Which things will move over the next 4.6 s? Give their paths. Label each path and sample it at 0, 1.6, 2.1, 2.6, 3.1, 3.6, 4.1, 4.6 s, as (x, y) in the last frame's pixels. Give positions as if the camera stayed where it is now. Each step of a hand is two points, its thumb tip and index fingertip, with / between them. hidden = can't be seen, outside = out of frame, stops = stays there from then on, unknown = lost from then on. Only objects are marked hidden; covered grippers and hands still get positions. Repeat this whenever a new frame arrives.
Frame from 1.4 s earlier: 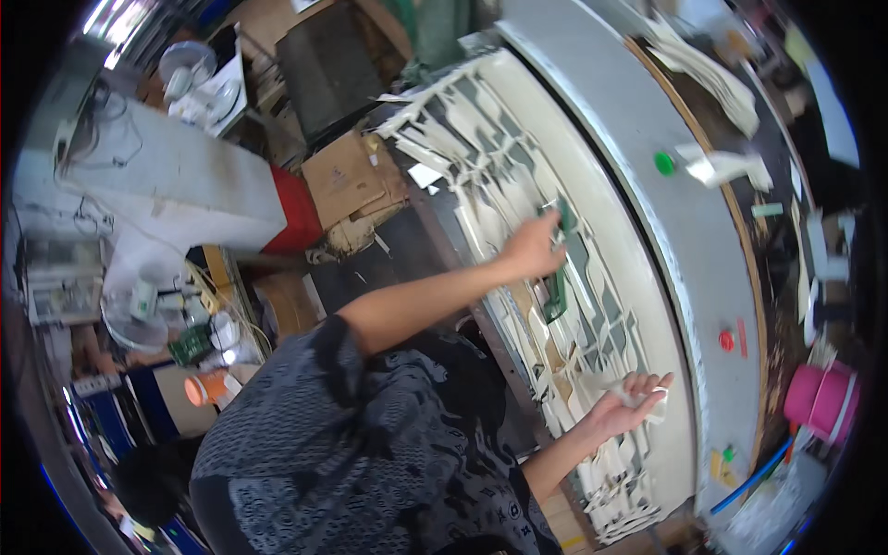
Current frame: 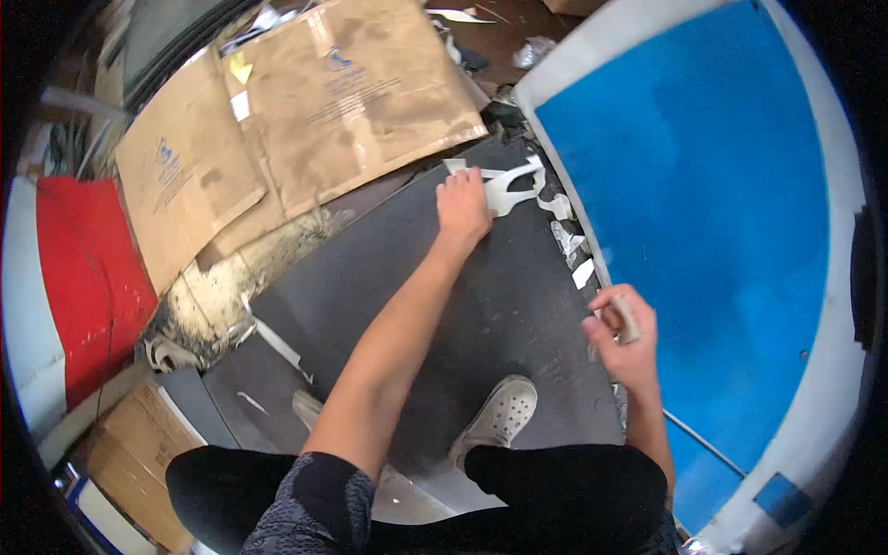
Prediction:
bundle of cream cut strips: (624, 319) (697, 366) hidden hidden hidden hidden hidden hidden
cream cut strip: (502, 187) (499, 206) hidden hidden hidden hidden hidden hidden
left hand: (497, 210)/(478, 179) (509, 235)/(483, 163) unknown
right hand: (580, 321)/(594, 309) (724, 337)/(695, 300) unknown

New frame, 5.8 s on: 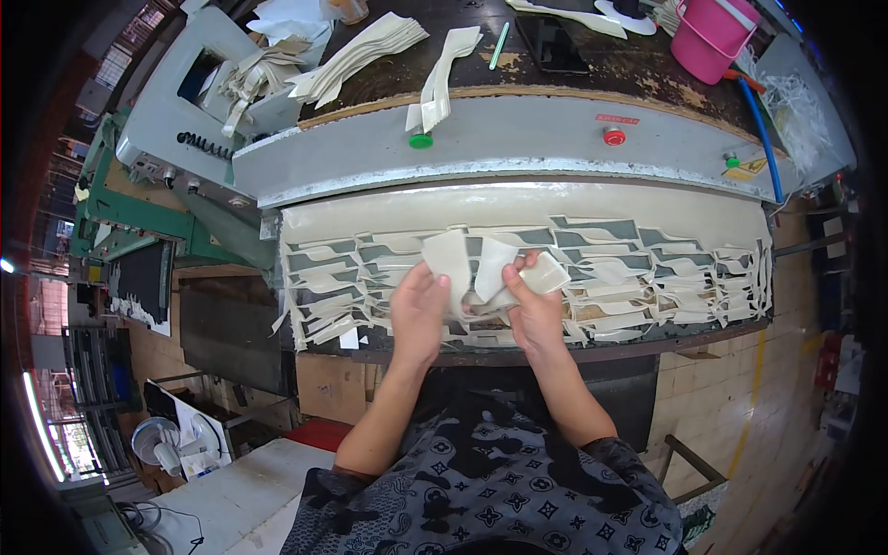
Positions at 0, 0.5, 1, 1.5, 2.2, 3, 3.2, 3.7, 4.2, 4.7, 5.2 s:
bundle of cream cut strips: (534, 277) (536, 281) (549, 272) (512, 282) (536, 266) (525, 258) (533, 221) (455, 153) (466, 201) (481, 202) (480, 202)
cream cut strip: (450, 271) (502, 312) (389, 300) (505, 285) (536, 266) (525, 258) (533, 221) hidden hidden hidden hidden
small stack of cream strips: (438, 79) (438, 79) (438, 79) (438, 79) (438, 79) (461, 53) (454, 77) (435, 163) (424, 202) (426, 205) (432, 209)
left hand: (442, 274)/(446, 259) (471, 315)/(484, 301) (375, 296)/(396, 294) (498, 299)/(475, 262) (509, 302)/(519, 279) (479, 81)/(463, 53) (450, 114)/(445, 85) (407, 185)/(407, 169) (393, 220)/(395, 196) (413, 204)/(423, 198) (415, 208)/(423, 202)
right hand: (506, 269)/(525, 264) (505, 279)/(522, 264) (563, 247)/(529, 234) (506, 272)/(489, 257) (515, 266)/(543, 237) (534, 233)/(525, 225) (537, 195)/(528, 187) (441, 143)/(460, 130) (428, 196)/(444, 187) (445, 198)/(459, 184) (440, 205)/(444, 186)

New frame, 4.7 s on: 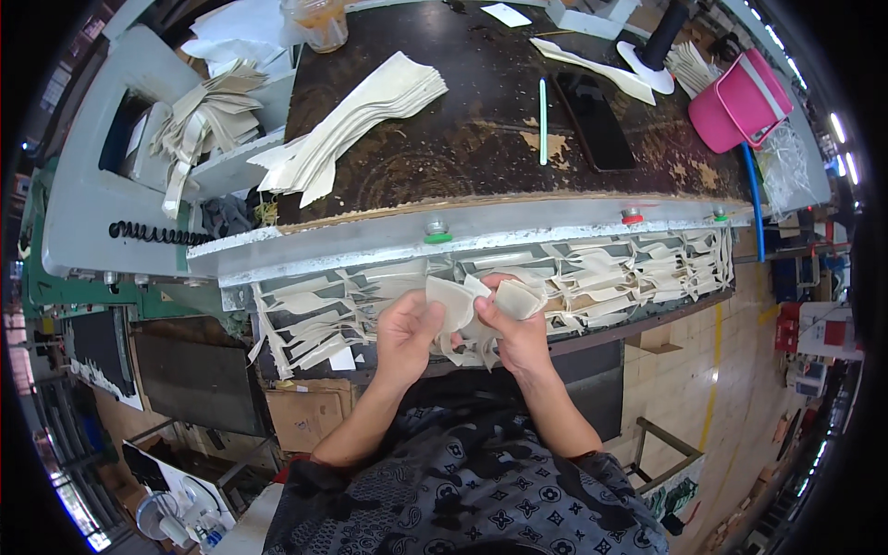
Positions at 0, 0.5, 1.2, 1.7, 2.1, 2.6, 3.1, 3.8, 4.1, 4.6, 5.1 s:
bundle of cream cut strips: (513, 302) (521, 313) (492, 303) (481, 324) (473, 331) (482, 329) (500, 329) (450, 186) (427, 153) (400, 153) (378, 112)
small stack of cream strips: (451, 305) (461, 312) (482, 306) (478, 324) (472, 334) (484, 329) (471, 275) (449, 187) (427, 155) (400, 154) (377, 114)
thick stack of cream strips: (352, 123) (352, 123) (352, 123) (352, 123) (352, 123) (352, 123) (352, 123) (352, 123) (352, 123) (366, 103) (381, 75)
left hand: (440, 310)/(448, 300) (444, 315)/(451, 307) (479, 324)/(466, 285) (453, 339)/(465, 312) (448, 351)/(470, 328) (469, 351)/(463, 303) (475, 356)/(509, 310) (393, 233)/(397, 183) (405, 197)/(391, 120) (378, 113)/(387, 64) (396, 85)/(420, 42)
right hand: (476, 302)/(483, 277) (475, 314)/(479, 295) (471, 297)/(474, 283) (432, 352)/(478, 256) (433, 357)/(455, 274) (454, 341)/(448, 313) (458, 335)/(455, 305) (462, 156)/(453, 145) (477, 128)/(486, 88) (477, 147)/(469, 130) (429, 117)/(422, 99)

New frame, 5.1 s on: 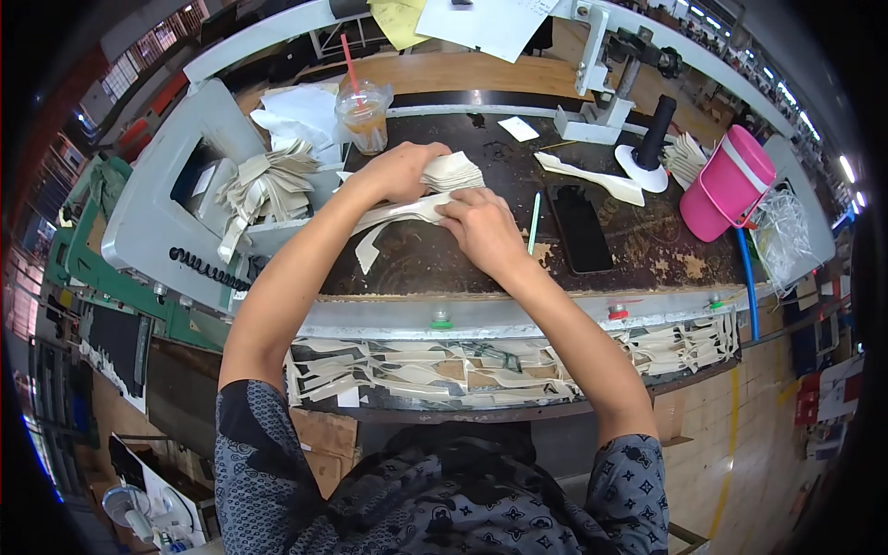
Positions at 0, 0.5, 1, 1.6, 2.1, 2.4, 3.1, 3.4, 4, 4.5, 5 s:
thin stack of cream strips: (591, 176) (591, 176) (591, 176) (586, 180) (608, 171) (608, 190) (410, 211) (416, 206) (408, 208) stops
thin yellow stick: (555, 144) (555, 144) (555, 144) (555, 144) (555, 144) (555, 144) (555, 144) (555, 144) (555, 143) (590, 145) hidden
sliding cutting board with cream sheet: (506, 372) (506, 372) (506, 372) (506, 372) (506, 372) (506, 372) (506, 372) (506, 372) (506, 372) (506, 372) (526, 381)
left hand: (424, 191)/(446, 154) (375, 226)/(393, 200) (373, 240)/(396, 199) (490, 301)/(501, 280) (624, 207)/(637, 143) (603, 211)/(592, 184) (376, 222)/(374, 198) (400, 233)/(409, 204) (413, 303)/(409, 282) (460, 377)/(458, 367) (477, 418)/(473, 401)
right hand: (447, 222)/(443, 207) (454, 224)/(453, 210) (459, 223)/(455, 205) (625, 189)/(625, 170) (631, 186)/(630, 164) (639, 184)/(631, 167) (454, 207)/(459, 191) (435, 238)/(451, 189) (540, 145)/(544, 133) (604, 145)/(600, 141) (586, 397)/(603, 381)

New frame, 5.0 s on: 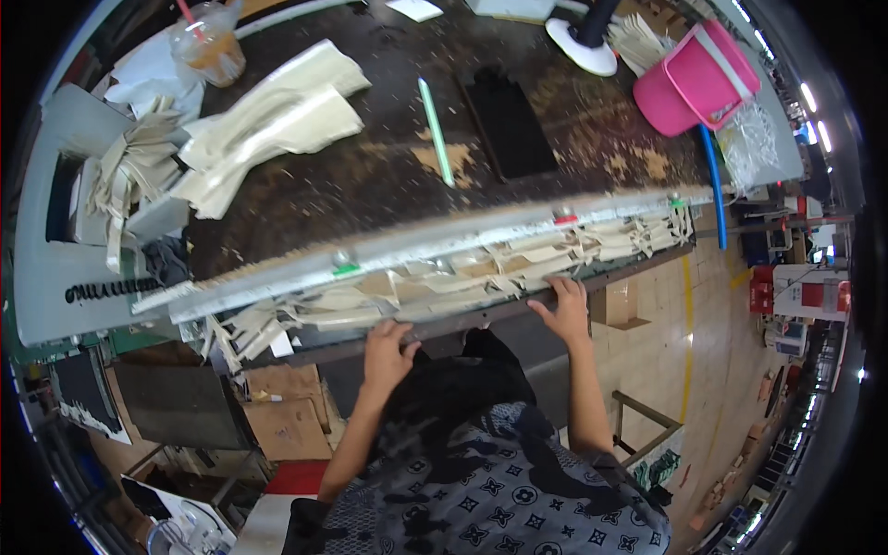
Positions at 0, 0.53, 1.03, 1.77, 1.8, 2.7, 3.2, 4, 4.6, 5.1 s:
green metal cutting die: (451, 373) (451, 373) (451, 373) (451, 373) (451, 373) (451, 373) (451, 373) (446, 376) (606, 266) (618, 251)
left hand: (419, 346)/(409, 328) (408, 360)/(403, 381) (414, 399)/(414, 418) (620, 130)/(610, 122) (640, 133)/(632, 125) (683, 141)/(679, 124) (659, 202)/(660, 187) (403, 364)/(405, 351) (563, 263)/(561, 250) (570, 260)/(553, 236)
right hand: (533, 303)/(549, 283) (549, 342)/(556, 335) (590, 275)/(606, 241) (581, 281)/(597, 247) (582, 282)/(597, 249) (587, 289)/(598, 255) (589, 284)/(602, 253) (597, 278)/(610, 252) (595, 281)/(608, 257) (615, 258)/(617, 237)

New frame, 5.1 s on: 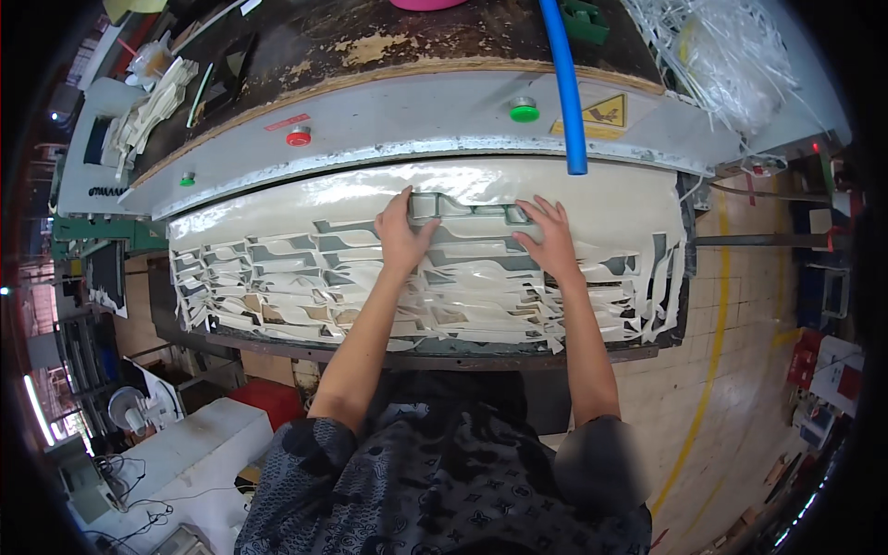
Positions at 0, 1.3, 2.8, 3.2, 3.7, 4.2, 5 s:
green metal cutting die: (469, 210) (481, 211) (463, 217) (464, 218) (464, 217) (464, 215) (502, 232)
left hand: (440, 222)/(412, 189) (450, 217)/(449, 197) (425, 229)/(399, 199) (425, 231)/(405, 203) (425, 232)/(407, 204) (420, 230)/(405, 205) (498, 212)/(477, 221)
right hand: (516, 234)/(519, 204) (507, 236)/(519, 216) (524, 249)/(526, 223) (519, 241)/(526, 231) (521, 241)/(530, 233) (518, 238)/(528, 233) (483, 365)/(484, 348)

